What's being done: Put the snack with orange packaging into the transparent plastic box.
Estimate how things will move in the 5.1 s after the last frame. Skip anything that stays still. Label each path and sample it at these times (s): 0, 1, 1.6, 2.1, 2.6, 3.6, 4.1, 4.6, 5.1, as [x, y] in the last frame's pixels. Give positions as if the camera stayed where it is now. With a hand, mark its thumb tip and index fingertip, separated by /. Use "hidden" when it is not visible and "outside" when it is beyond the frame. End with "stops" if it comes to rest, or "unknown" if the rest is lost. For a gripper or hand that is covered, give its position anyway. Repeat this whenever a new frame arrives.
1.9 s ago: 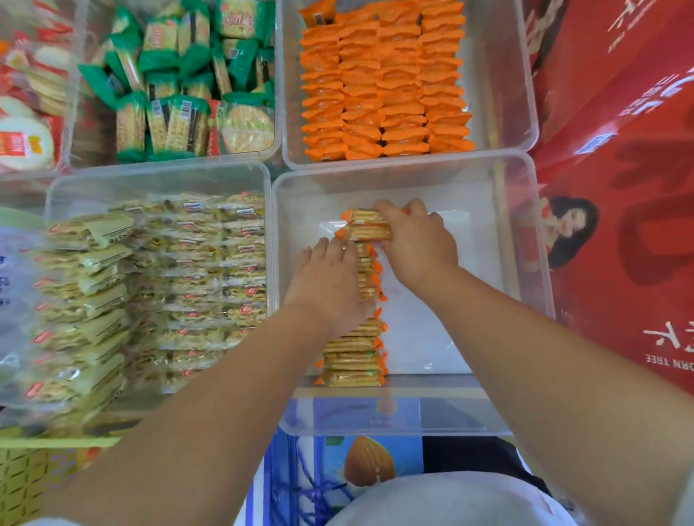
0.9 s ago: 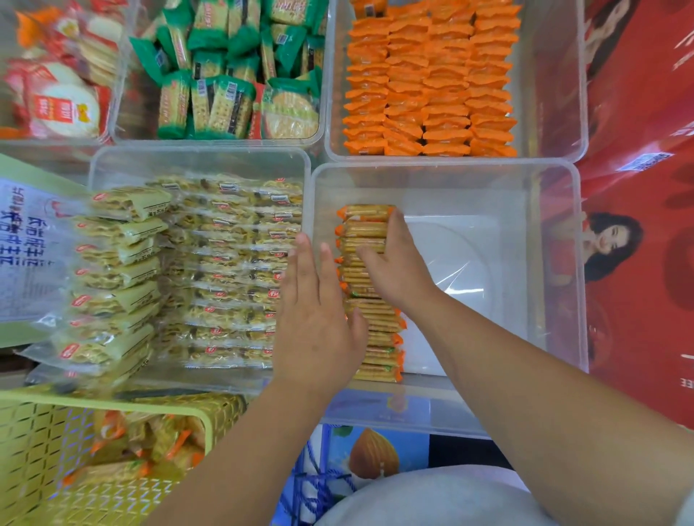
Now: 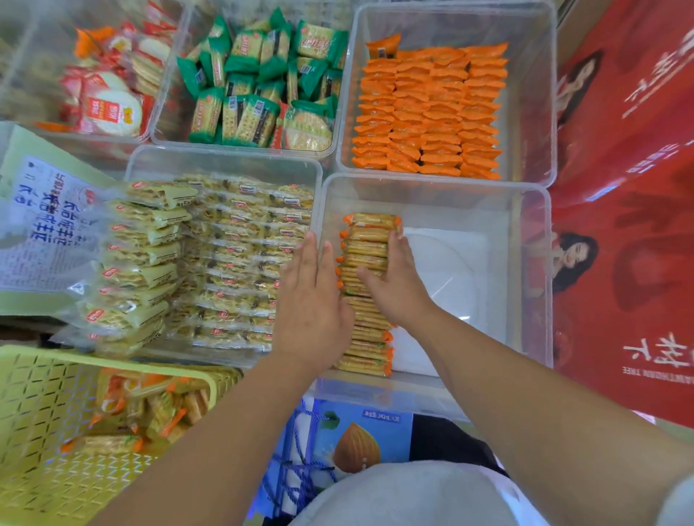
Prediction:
bunch of orange-ended snack packets: hidden [143, 413] [171, 426] [167, 439] [153, 443] outside [362, 486] [401, 473] [437, 342]
left hand: [345, 294]/[322, 239] [143, 427]/[139, 360] [155, 467]/[198, 380] [142, 484]/[189, 421] [141, 481]/[173, 425] [234, 481]/[245, 452] [327, 446]/[327, 428] [392, 395]/[374, 380] [369, 391]/[309, 344]
right hand: [357, 265]/[391, 227] [157, 473]/[182, 428] [182, 456]/[197, 424] [183, 457]/[199, 426] [178, 458]/[200, 425] outside/[241, 471] [379, 452]/[341, 460] [392, 417]/[350, 441] [418, 340]/[446, 283]

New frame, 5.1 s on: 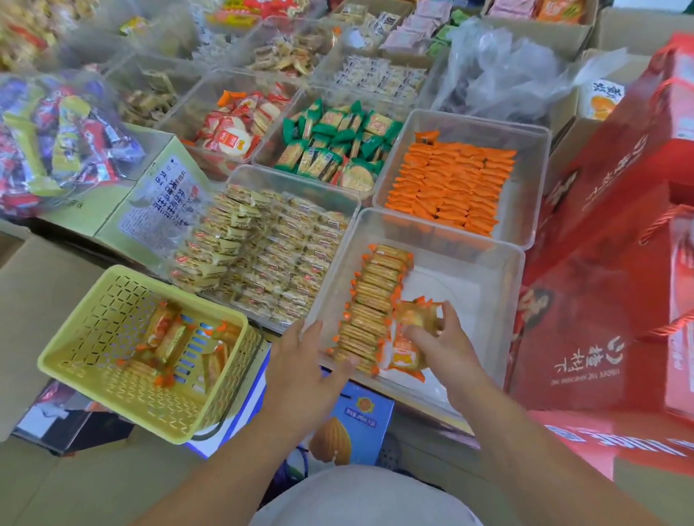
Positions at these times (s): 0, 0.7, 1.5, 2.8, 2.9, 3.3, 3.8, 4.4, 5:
bunch of orange-ended snack packets: [412, 334] [412, 363] [389, 355] [402, 355] stops
bunch of orange-ended snack packets: [161, 344] [161, 344] [161, 344] [159, 342] [165, 343] [175, 340] [168, 342] [182, 365] [169, 367]
left hand: [353, 352]/[319, 315] [343, 378]/[305, 320] [348, 365]/[308, 314] [154, 340]/[160, 326] [162, 341]/[174, 323] [180, 351]/[204, 329] [169, 355]/[179, 349] [154, 379]/[190, 345] [142, 383]/[190, 339]
right hand: [398, 325]/[432, 303] [412, 380]/[416, 330] [397, 371]/[401, 319] [193, 384]/[211, 348] [199, 384]/[217, 352] [226, 385]/[222, 356] [218, 383]/[219, 356] [218, 385]/[219, 358] [201, 383]/[213, 352]

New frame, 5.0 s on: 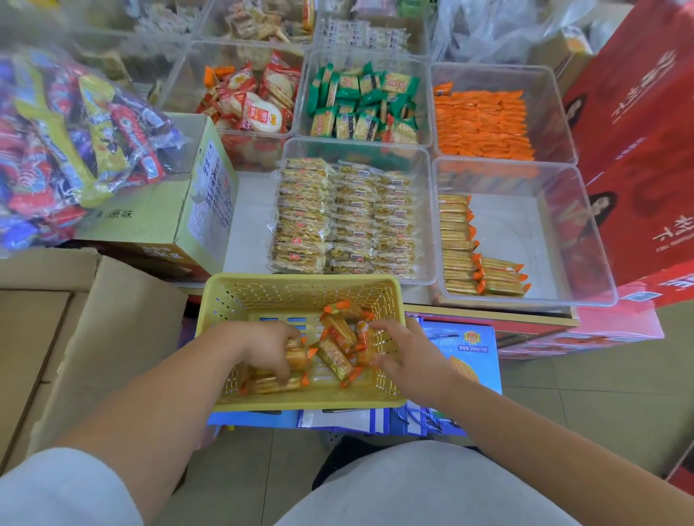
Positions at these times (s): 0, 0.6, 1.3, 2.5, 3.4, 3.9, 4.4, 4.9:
bunch of orange-ended snack packets: [288, 363] [427, 321] [520, 299] [509, 253] [486, 258] [478, 262] [481, 257] [491, 255]
left hand: [289, 381]/[298, 329] [456, 319]/[421, 302] [494, 281]/[496, 283] [506, 259]/[468, 249] [488, 299]/[424, 263] [490, 298]/[426, 264] [490, 299]/[428, 262] [401, 303]/[393, 293]
right hand: [374, 350]/[368, 320] [445, 300]/[420, 292] [522, 270]/[499, 261] [523, 275]/[499, 237] [491, 248]/[482, 230] [501, 254]/[473, 232] [487, 256]/[482, 227] [491, 260]/[491, 229]

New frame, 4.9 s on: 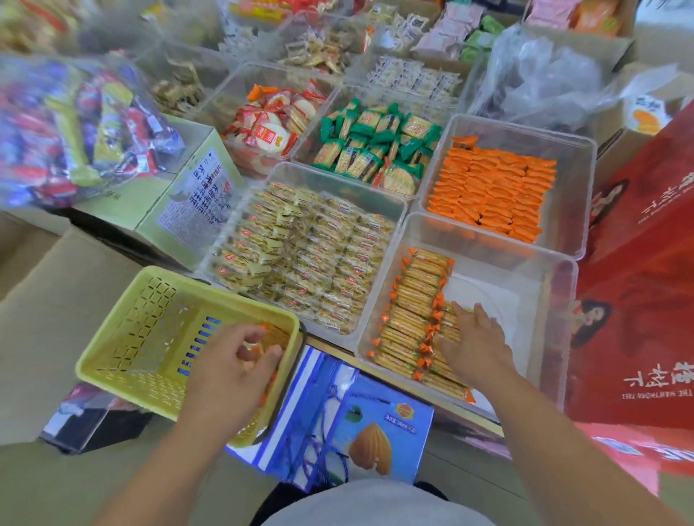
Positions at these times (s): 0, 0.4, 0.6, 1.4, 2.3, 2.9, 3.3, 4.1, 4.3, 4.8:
bunch of orange-ended snack packets: [264, 347] [261, 364] [256, 371] [273, 379] [202, 363] [246, 397] [383, 426] [416, 418] [414, 386] [471, 286]
left hand: [276, 349]/[270, 337] [257, 343]/[241, 335] [273, 346]/[259, 352] [291, 367]/[291, 365] [228, 343]/[229, 337] [272, 364]/[265, 340] [353, 346]/[395, 368] [398, 369]/[408, 381] [400, 343]/[401, 348] [396, 318]/[370, 293]
right hand: [435, 336]/[453, 303] [295, 362]/[306, 328] [271, 383]/[285, 337] [278, 382]/[287, 338] [271, 374]/[301, 333] [280, 351]/[276, 348] [355, 404]/[360, 354] [399, 469]/[386, 383] [398, 425]/[395, 354] [458, 312]/[479, 276]

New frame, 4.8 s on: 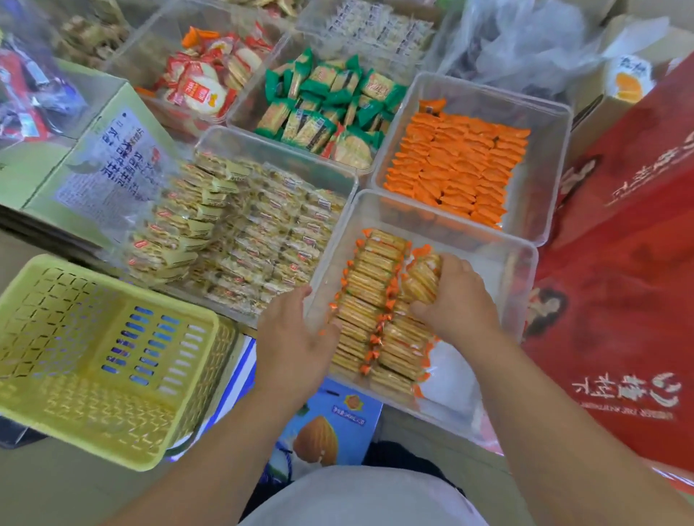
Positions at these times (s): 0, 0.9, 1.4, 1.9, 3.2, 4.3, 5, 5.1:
single orange-ended snack packet: hidden hidden hidden hidden [195, 391] [252, 333] [459, 257] [450, 256]
left hand: [336, 315]/[310, 286] [343, 346]/[309, 289] [343, 347]/[309, 290] [342, 344]/[308, 290] [215, 374]/[215, 384] [257, 342]/[247, 315] [366, 328]/[334, 263] [365, 329]/[335, 264]
right hand: [410, 305]/[435, 263] [416, 292]/[423, 253] [408, 290]/[425, 254] [401, 282]/[417, 258] [189, 390]/[205, 367] [279, 344]/[270, 335] [466, 265]/[469, 254] [466, 259]/[469, 253]

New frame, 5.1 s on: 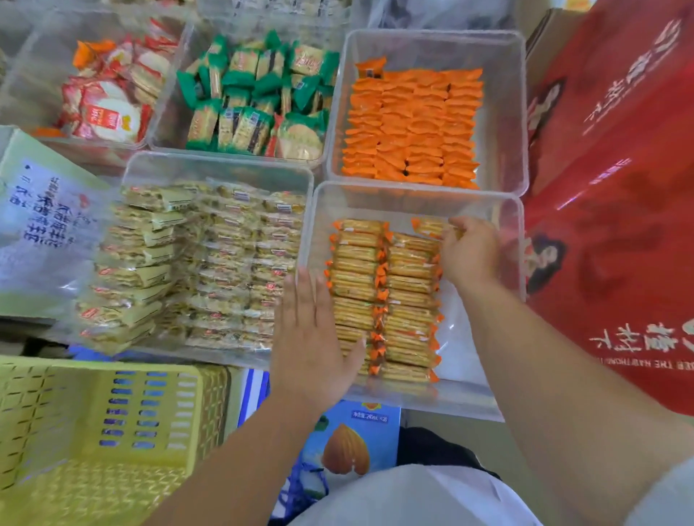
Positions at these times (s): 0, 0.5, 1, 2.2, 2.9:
single orange-ended snack packet: [432, 228] [408, 232] stops
right hand: [449, 227]/[450, 219] [414, 225]/[438, 233] [434, 234]/[450, 234] [370, 299]/[394, 255] [409, 291]/[449, 286]

